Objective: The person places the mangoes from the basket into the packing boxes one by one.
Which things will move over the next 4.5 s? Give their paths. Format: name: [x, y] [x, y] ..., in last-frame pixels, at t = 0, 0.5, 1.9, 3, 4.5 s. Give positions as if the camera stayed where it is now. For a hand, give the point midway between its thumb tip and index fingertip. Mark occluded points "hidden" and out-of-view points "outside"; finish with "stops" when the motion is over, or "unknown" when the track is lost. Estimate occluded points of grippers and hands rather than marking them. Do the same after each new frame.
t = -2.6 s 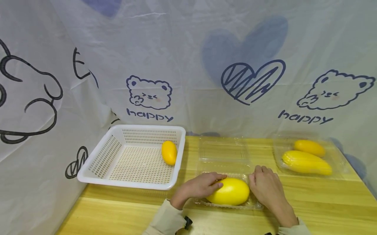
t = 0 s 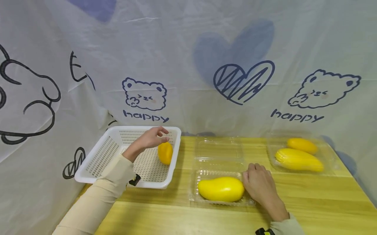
small orange-yellow mango: [166, 153] [166, 153] [159, 148] [157, 138] [172, 149]
left hand: [168, 135] [166, 139] [166, 146] [161, 132] [176, 144]

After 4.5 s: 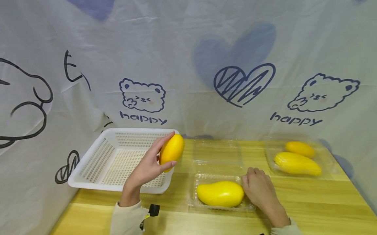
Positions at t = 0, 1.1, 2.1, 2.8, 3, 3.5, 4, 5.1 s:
small orange-yellow mango: [171, 152] [208, 164] [214, 174] [213, 176] stops
left hand: [175, 147] [207, 160] [211, 169] [209, 171] [209, 171] [207, 163] [193, 152] [197, 149]

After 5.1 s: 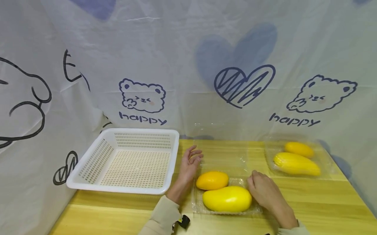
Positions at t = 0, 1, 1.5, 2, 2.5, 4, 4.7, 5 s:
large yellow mango: [227, 199] [225, 185] [223, 176] [222, 175] [222, 175] [225, 174] stops
small orange-yellow mango: [213, 180] [211, 168] [210, 161] stops
clear plastic clamshell box: [224, 185] [223, 174] [222, 168] stops
left hand: [196, 150] [195, 147] [192, 157] [189, 161] [191, 163] [194, 169] stops
right hand: [247, 177] [243, 165] [240, 157] [242, 157] [246, 161] [200, 181] stops

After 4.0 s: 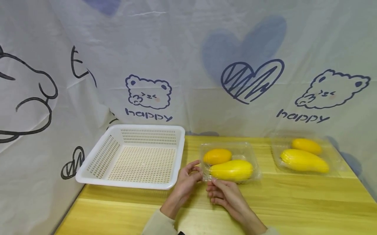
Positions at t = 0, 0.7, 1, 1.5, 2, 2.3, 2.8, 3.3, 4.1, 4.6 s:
large yellow mango: [232, 170] [232, 171] [232, 171] [231, 169] [231, 168] [231, 168] [231, 168] [231, 168] [224, 167] [225, 166]
left hand: [200, 165] [200, 165] [200, 165] [199, 163] [199, 168] [206, 175] [232, 178] [240, 173] stops
right hand: [207, 178] [205, 176] [205, 176] [204, 176] [217, 179] [239, 164] [258, 158] [254, 164] [247, 168] [247, 169]

